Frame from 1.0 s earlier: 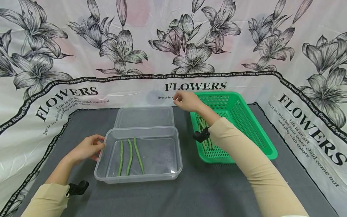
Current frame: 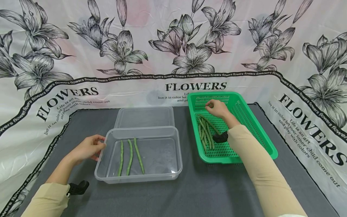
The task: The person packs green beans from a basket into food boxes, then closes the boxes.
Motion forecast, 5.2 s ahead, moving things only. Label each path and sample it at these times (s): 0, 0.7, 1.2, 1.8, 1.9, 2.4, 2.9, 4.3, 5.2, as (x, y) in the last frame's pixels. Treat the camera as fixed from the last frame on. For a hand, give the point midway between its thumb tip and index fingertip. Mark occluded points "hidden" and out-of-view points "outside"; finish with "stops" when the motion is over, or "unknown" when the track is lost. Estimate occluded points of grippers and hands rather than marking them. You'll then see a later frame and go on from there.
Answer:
green bean: (213, 127) (213, 127) (213, 127) (212, 126) (212, 126) (210, 118) (206, 109) (174, 113) (155, 127)
right hand: (208, 107) (211, 114) (212, 118) (210, 124) (210, 124) (211, 116) (206, 107) (175, 111) (156, 124)

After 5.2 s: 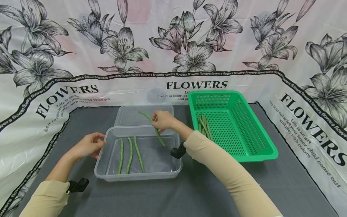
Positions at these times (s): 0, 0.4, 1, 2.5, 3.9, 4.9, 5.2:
green bean: (155, 125) (146, 133) (140, 142) (138, 154) stops
right hand: (156, 123) (147, 131) (145, 138) (144, 128) (189, 100) (212, 115) (212, 119)

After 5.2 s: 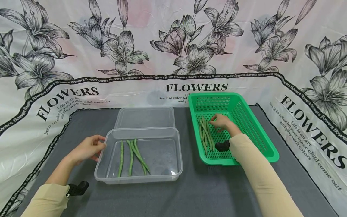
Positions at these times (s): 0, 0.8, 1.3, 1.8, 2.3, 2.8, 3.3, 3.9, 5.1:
green bean: (211, 136) (211, 136) (210, 135) (210, 133) (212, 125) (212, 117) (207, 113) (190, 116) (161, 135)
right hand: (213, 121) (213, 128) (212, 129) (213, 126) (215, 121) (213, 111) (207, 105) (191, 109) (159, 127)

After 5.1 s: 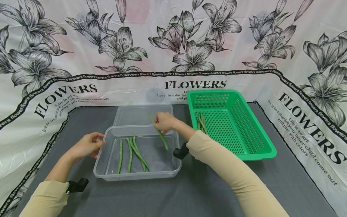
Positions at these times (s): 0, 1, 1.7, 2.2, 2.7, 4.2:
green bean: (159, 133) (147, 147) (145, 153) stops
right hand: (158, 125) (148, 138) (145, 141) (143, 134) (150, 120) (205, 102)

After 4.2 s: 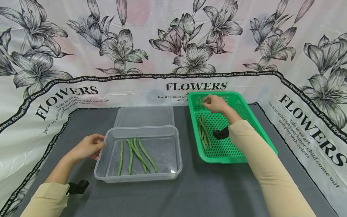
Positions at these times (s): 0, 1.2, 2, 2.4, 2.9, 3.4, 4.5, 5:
green bean: (207, 134) (207, 134) (206, 134) (207, 131) (208, 123) (210, 117) (194, 114) (181, 117)
right hand: (206, 103) (206, 125) (206, 127) (207, 124) (209, 117) (209, 110) (192, 105) (180, 111)

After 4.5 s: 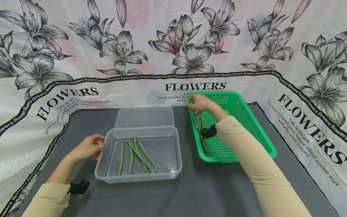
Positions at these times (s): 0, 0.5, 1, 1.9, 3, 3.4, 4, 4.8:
green bean: (194, 113) (181, 116) (169, 122) (152, 138) (145, 154) stops
right hand: (191, 105) (180, 111) (169, 117) (150, 131) (144, 142) (145, 137) (154, 121) (180, 103)

